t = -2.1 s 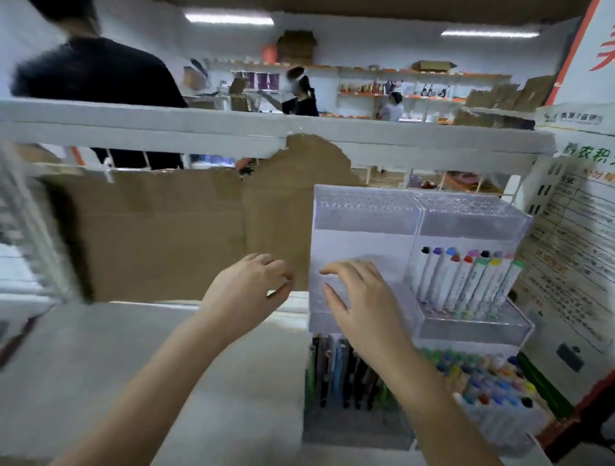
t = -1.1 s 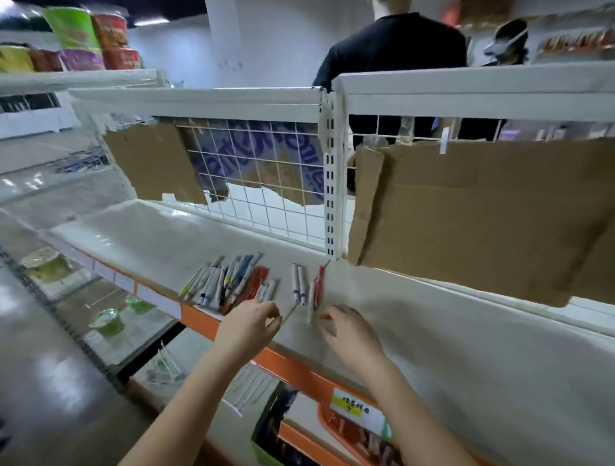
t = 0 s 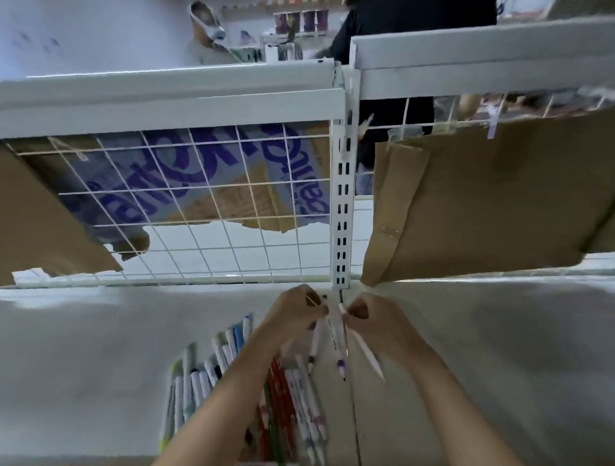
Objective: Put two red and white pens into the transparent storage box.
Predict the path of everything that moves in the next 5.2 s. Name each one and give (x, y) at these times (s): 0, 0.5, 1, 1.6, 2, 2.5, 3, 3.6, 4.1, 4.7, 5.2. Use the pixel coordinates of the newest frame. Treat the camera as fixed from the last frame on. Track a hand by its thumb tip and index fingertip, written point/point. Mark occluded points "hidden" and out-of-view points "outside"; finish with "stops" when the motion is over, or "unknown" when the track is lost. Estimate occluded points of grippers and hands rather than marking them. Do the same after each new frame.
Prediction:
white pen with dark red ends: (315, 344) (494, 348) outside outside outside outside outside outside outside outside hidden
all-white pen: (365, 348) (535, 371) hidden outside outside outside outside outside outside outside hidden
left hand: (324, 308)/(319, 308) (511, 310)/(520, 305) unknown
right hand: (341, 311)/(351, 319) (545, 332)/(555, 316) unknown

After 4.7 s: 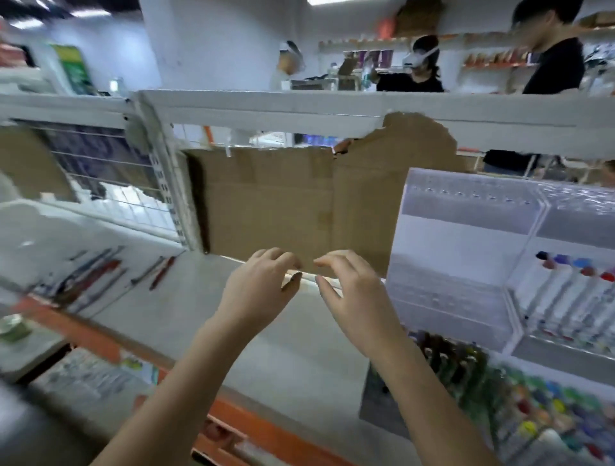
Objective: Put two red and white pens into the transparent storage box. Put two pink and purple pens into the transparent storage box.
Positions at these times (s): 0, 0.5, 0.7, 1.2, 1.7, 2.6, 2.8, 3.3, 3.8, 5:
white pen with pink ends: hidden (98, 283) (98, 283) (104, 272) (109, 262) (175, 322) (224, 375) (567, 373) outside outside
white pen with purple ends: hidden (139, 272) (139, 272) (141, 277) (141, 273) (157, 378) outside outside outside outside
left hand: (298, 271)/(299, 266) (125, 305)/(131, 300) (104, 298)/(110, 293) (117, 261)/(118, 268) (126, 248)/(124, 249) (187, 298)/(190, 292) (247, 348)/(239, 341) (613, 341)/outside outside outside
right hand: (319, 277)/(316, 265) (165, 308)/(168, 303) (146, 291)/(149, 291) (148, 252)/(155, 257) (147, 250)/(146, 251) (183, 357)/(186, 342) (247, 452)/(266, 432) outside outside outside

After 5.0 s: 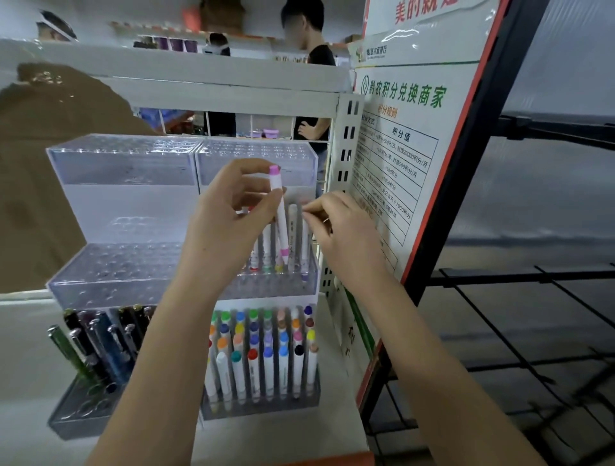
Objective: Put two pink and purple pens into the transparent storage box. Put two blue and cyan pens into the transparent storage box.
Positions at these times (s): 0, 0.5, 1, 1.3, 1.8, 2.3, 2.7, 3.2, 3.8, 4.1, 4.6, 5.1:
white pen with pink ends: (281, 215) (290, 210) (297, 220) (291, 243) (284, 228) hidden hidden hidden hidden hidden hidden hidden
left hand: (279, 190)/(281, 168) (291, 193)/(292, 167) (268, 252)/(272, 245) (267, 250)/(272, 244) (201, 254)/(205, 256) outside outside outside outside outside outside outside
right hand: (306, 213)/(308, 214) (284, 205)/(290, 170) (293, 205)/(299, 176) (291, 215)/(296, 211) (262, 211)/(263, 197) outside outside outside outside outside outside outside

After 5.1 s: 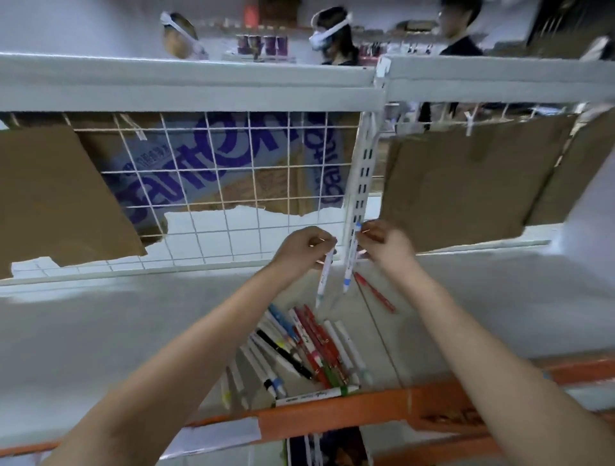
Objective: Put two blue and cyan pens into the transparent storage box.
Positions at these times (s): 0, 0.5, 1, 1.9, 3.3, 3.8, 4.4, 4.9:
white pen with mint green ends: (324, 275) outside outside outside outside outside outside outside
white pen with blue ends: (352, 257) outside outside outside outside outside stops
left hand: (333, 239)/(332, 243) outside outside outside outside outside outside outside
right hand: (353, 234)/(355, 230) outside outside outside outside outside outside outside

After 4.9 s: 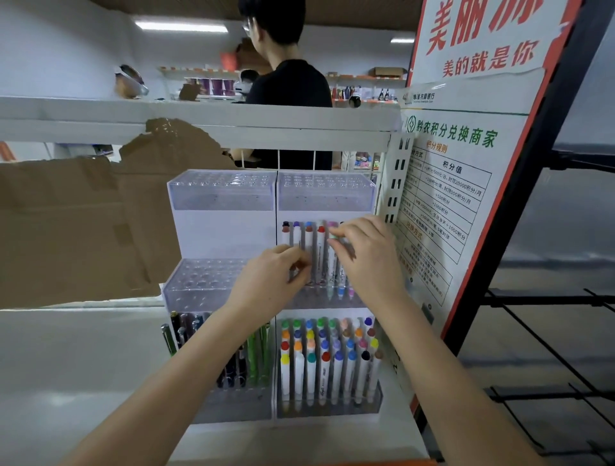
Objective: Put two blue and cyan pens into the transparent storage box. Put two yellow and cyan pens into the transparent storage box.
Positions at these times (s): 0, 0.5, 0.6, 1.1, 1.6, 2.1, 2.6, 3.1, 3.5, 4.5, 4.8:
white pen with mint green ends: (332, 266) (345, 260) stops
white pen with bright yellow ends: hidden hidden hidden hidden hidden outside outside outside outside (258, 238) (292, 220)
white pen with pale cyan ends: hidden hidden hidden hidden hidden outside outside outside outside (295, 243) (323, 227)
left hand: (309, 262)/(312, 260) (183, 254)/(178, 265) (116, 271)/(113, 284) outside outside outside outside outside outside (279, 211)/(285, 198) (311, 197)/(310, 191)
right hand: (330, 236)/(334, 234) (198, 249)/(202, 239) (130, 266)/(135, 258) outside outside outside outside outside outside (306, 204)/(317, 180) (332, 200)/(337, 182)

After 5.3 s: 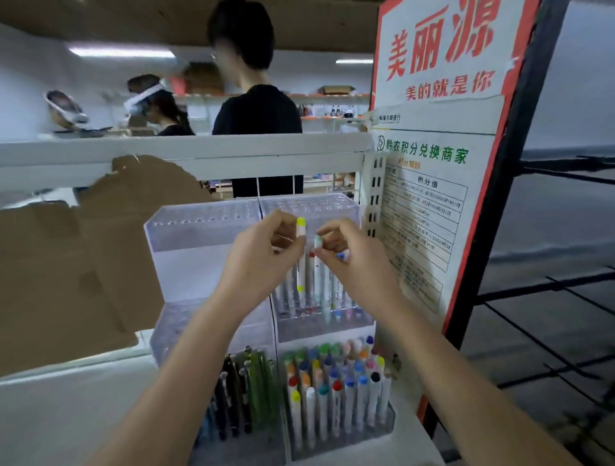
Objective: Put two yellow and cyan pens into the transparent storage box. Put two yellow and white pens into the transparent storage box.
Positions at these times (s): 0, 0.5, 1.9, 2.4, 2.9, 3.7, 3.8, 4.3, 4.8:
white pen with bright yellow ends: (301, 258) (298, 268) (309, 297) (303, 289) hidden hidden hidden hidden hidden
white pen with pale cyan ends: (322, 277) (329, 300) (319, 300) (319, 300) hidden hidden hidden hidden hidden
left hand: (303, 236)/(301, 229) (299, 240)/(294, 233) (280, 291)/(280, 287) (175, 306)/(171, 315) outside outside outside outside outside
right hand: (313, 245)/(316, 232) (302, 257)/(308, 253) (297, 257)/(306, 263) (196, 283)/(197, 278) outside outside outside outside outside

